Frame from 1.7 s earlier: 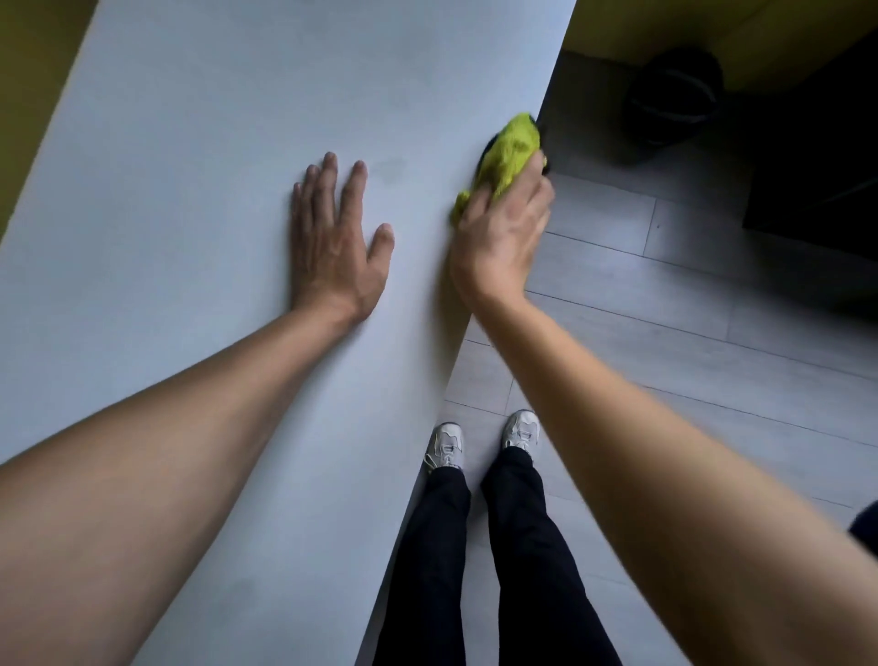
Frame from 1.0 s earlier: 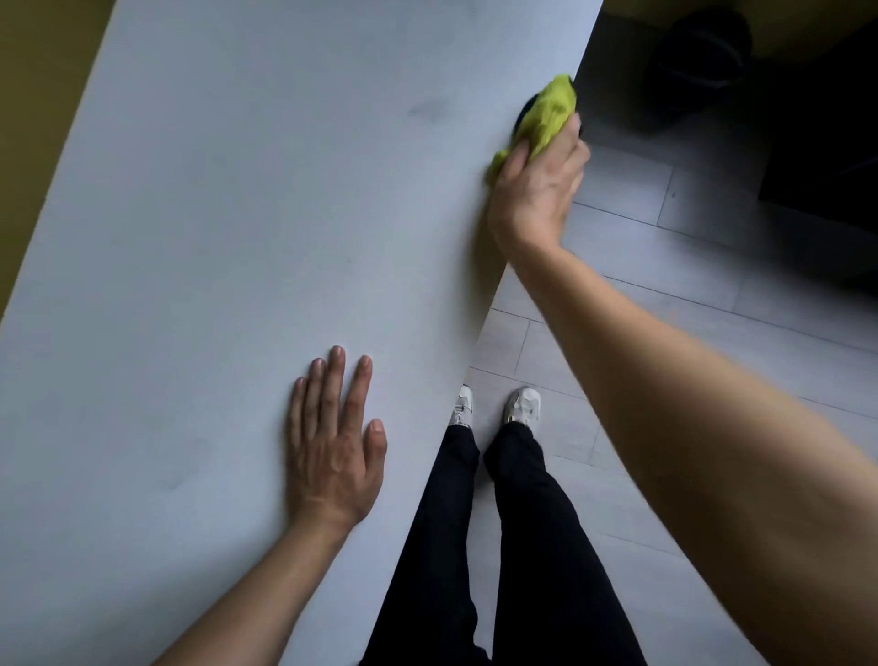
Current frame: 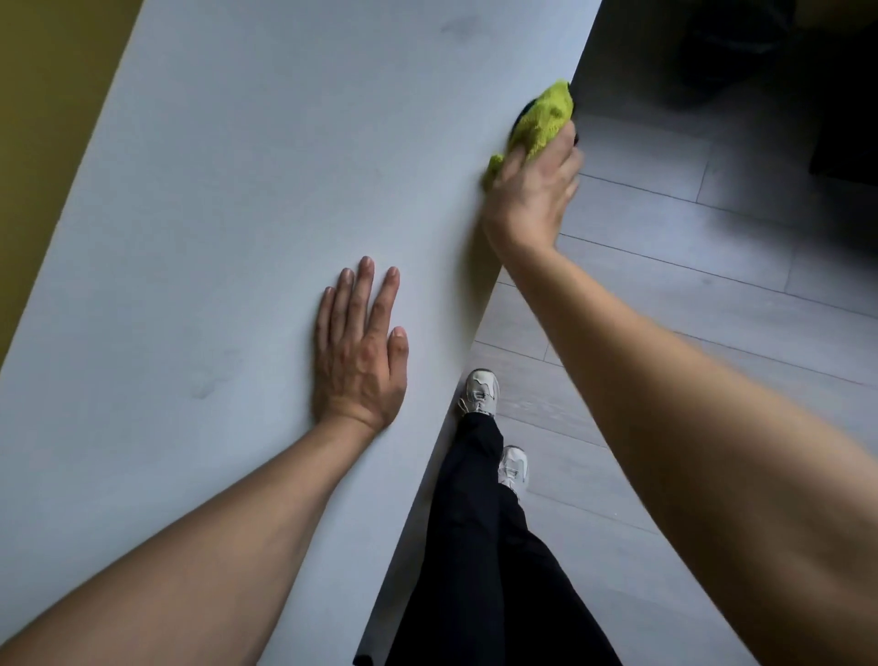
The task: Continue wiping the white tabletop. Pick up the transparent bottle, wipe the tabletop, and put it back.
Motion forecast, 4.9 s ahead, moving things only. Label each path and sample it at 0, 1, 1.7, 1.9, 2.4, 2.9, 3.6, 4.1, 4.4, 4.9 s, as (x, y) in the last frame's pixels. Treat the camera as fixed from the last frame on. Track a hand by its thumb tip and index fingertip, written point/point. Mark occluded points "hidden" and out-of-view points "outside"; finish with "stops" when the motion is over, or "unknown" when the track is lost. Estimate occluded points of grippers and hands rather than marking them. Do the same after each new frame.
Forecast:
yellow-green cleaning cloth with black trim: (540, 121) (506, 211) (473, 297) (437, 392) (419, 444) (364, 589) (390, 515) (342, 648) (338, 663) (358, 596)
left hand: (392, 327)/(384, 269) (388, 328)/(384, 271) (306, 570)/(293, 511) (308, 571)/(294, 510) (300, 609)/(283, 552) outside/(276, 619) outside outside outside outside
right hand: (522, 151)/(569, 132) (488, 243)/(538, 217) (456, 324)/(510, 302) (416, 424)/(471, 397) (399, 472)/(454, 447) (338, 618)/(396, 580) (374, 540)/(431, 512) outside/(380, 639) outside/(375, 651) (343, 624)/(400, 590)

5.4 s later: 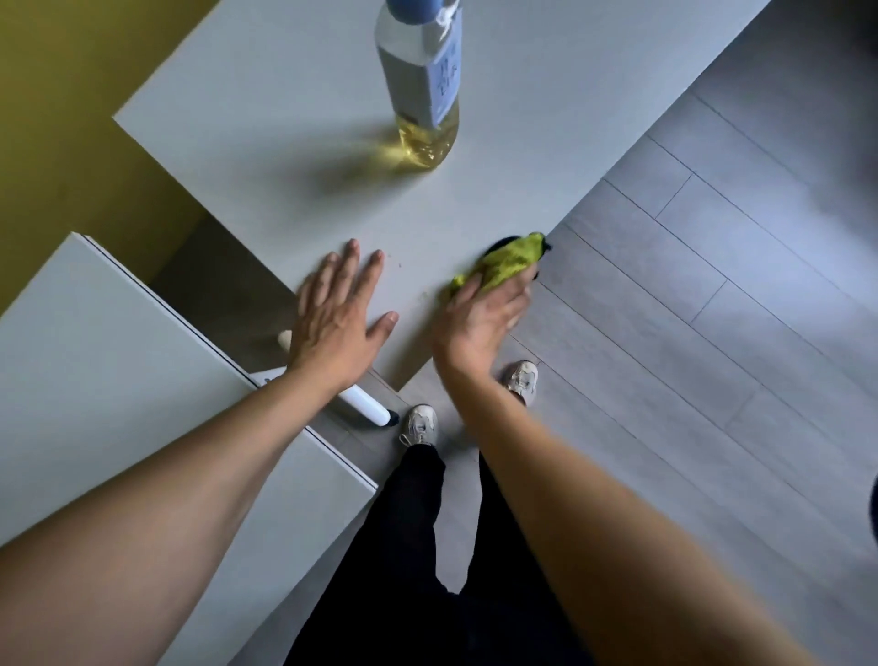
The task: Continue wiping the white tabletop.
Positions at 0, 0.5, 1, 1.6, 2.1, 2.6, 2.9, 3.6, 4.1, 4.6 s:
yellow-green cleaning cloth with black trim: (506, 261) (569, 192) (474, 287) (454, 304) (448, 277) (315, 254) (286, 316) (392, 396) (353, 371) (351, 342)
left hand: (390, 310)/(373, 252) (377, 325)/(367, 260) (373, 317)/(360, 252) (370, 303)/(358, 237) (397, 362)/(371, 305) (437, 325)/(362, 319) (474, 321)/(429, 312) (493, 250)/(446, 281) (470, 258)/(443, 282) (413, 270)/(371, 280)
right hand: (481, 274)/(533, 269) (543, 208)/(589, 217) (452, 294)/(491, 301) (428, 315)/(464, 316) (449, 294)/(462, 289) (347, 276)/(307, 234) (319, 311)/(262, 308) (405, 382)/(369, 406) (367, 370)/(337, 379) (352, 345)/(345, 365)

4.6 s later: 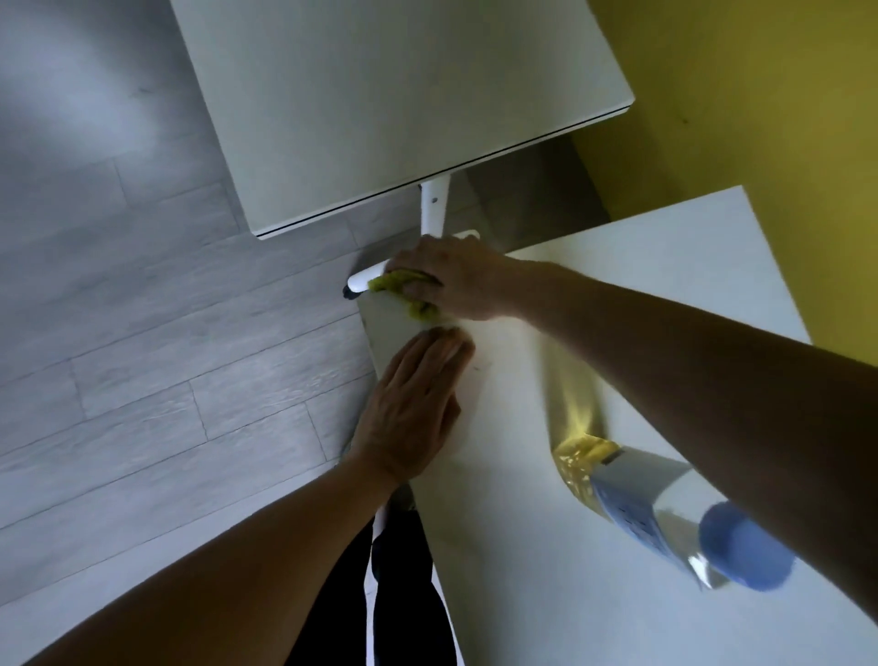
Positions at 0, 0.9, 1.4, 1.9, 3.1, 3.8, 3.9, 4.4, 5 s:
yellow-green cleaning cloth with black trim: (409, 288) (620, 226) (526, 254) (612, 228) (706, 238) (689, 285) (721, 344) (679, 265) (788, 467)
left hand: (447, 385)/(457, 338) (456, 382)/(468, 332) (531, 352)/(541, 315) (541, 344)/(567, 299) (501, 356)/(522, 312) (582, 348)/(621, 317) (584, 348)/(624, 319) (588, 346)/(627, 316) (592, 350)/(628, 320)
right hand: (403, 287)/(390, 272) (623, 224)/(615, 206) (531, 256)/(521, 230) (613, 226)/(610, 209) (713, 234)/(731, 231) (695, 287)/(710, 281) (728, 350)/(743, 345) (682, 268)/(699, 261) (801, 479)/(812, 478)

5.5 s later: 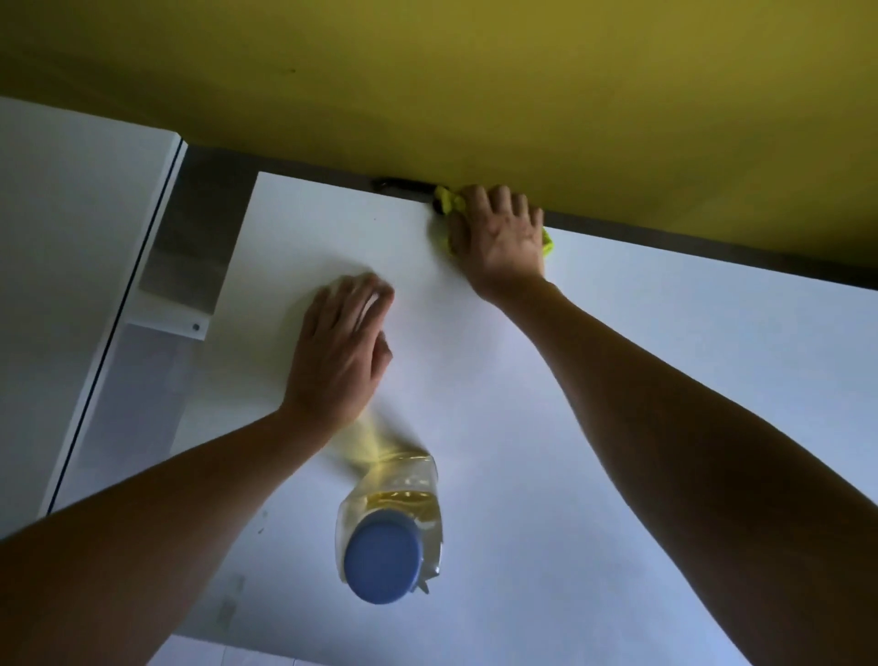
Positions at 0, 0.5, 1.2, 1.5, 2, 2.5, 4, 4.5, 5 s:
yellow-green cleaning cloth with black trim: (454, 211) (586, 238) (695, 270) (606, 249) (777, 283) (659, 257) (719, 272) outside outside
left hand: (375, 329)/(383, 287) (496, 383)/(527, 304) (486, 391)/(539, 299) (489, 395)/(546, 300) (680, 373)/(663, 323) (694, 377)/(704, 325) (693, 376)/(704, 326) (698, 377)/(707, 324) (818, 400)/(812, 352)
right hand: (459, 220)/(476, 206) (579, 247)/(596, 233) (710, 264)/(692, 254) (612, 242)/(604, 229) (799, 279)/(768, 262) (667, 250)/(641, 224) (719, 258)/(694, 246) outside/(874, 284) (846, 293)/(828, 276)

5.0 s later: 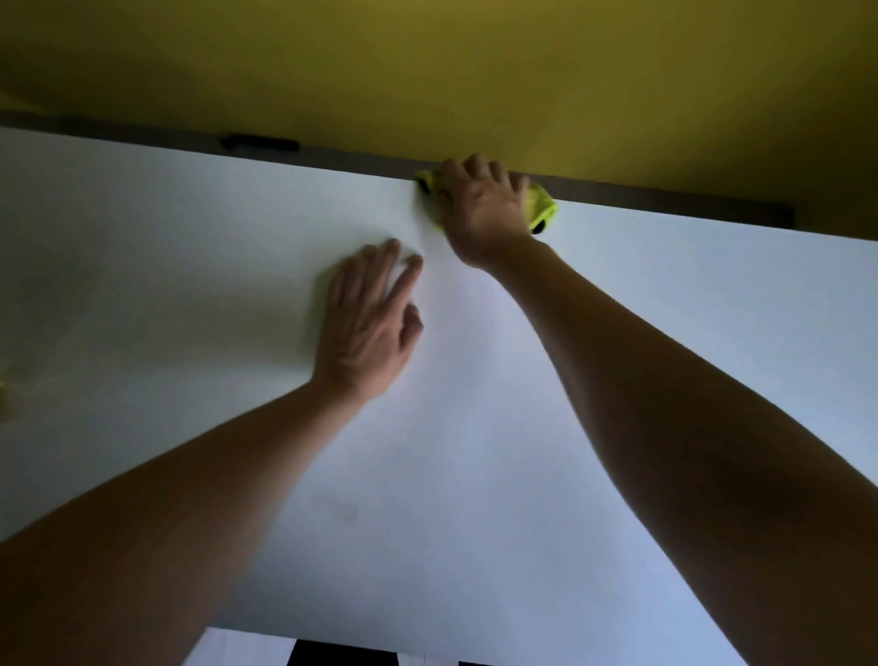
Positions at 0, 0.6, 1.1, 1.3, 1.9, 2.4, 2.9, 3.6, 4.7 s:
yellow-green cleaning cloth with black trim: (528, 200) (737, 241) (624, 217) (774, 240) (663, 226) (752, 237) (859, 249) (761, 230) outside
left hand: (404, 303)/(407, 255) (486, 299)/(481, 240) (486, 293)/(482, 236) (486, 292)/(482, 234) (485, 296)/(480, 238) (493, 293)/(483, 248) (712, 342)/(720, 288) (728, 338)/(728, 292) (740, 340)/(747, 288)
right hand: (441, 191)/(449, 178) (657, 218)/(658, 207) (539, 203)/(541, 186) (691, 218)/(682, 214) (571, 207)/(576, 193) (663, 225)/(663, 215) (768, 237)/(765, 219) (693, 223)/(685, 202) outside

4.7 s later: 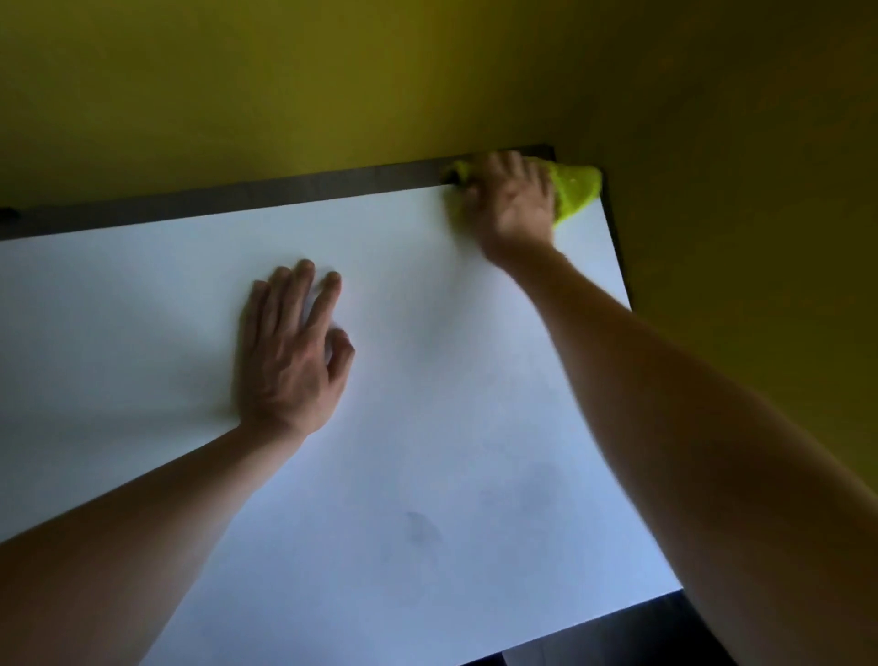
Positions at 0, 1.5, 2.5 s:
yellow-green cleaning cloth with black trim: (560, 187) (546, 480) (476, 493)
left hand: (333, 325)/(326, 270) (481, 502)/(483, 511) (456, 543)/(450, 489)
right hand: (475, 188)/(488, 172) (617, 485)/(602, 461) (499, 505)/(515, 455)

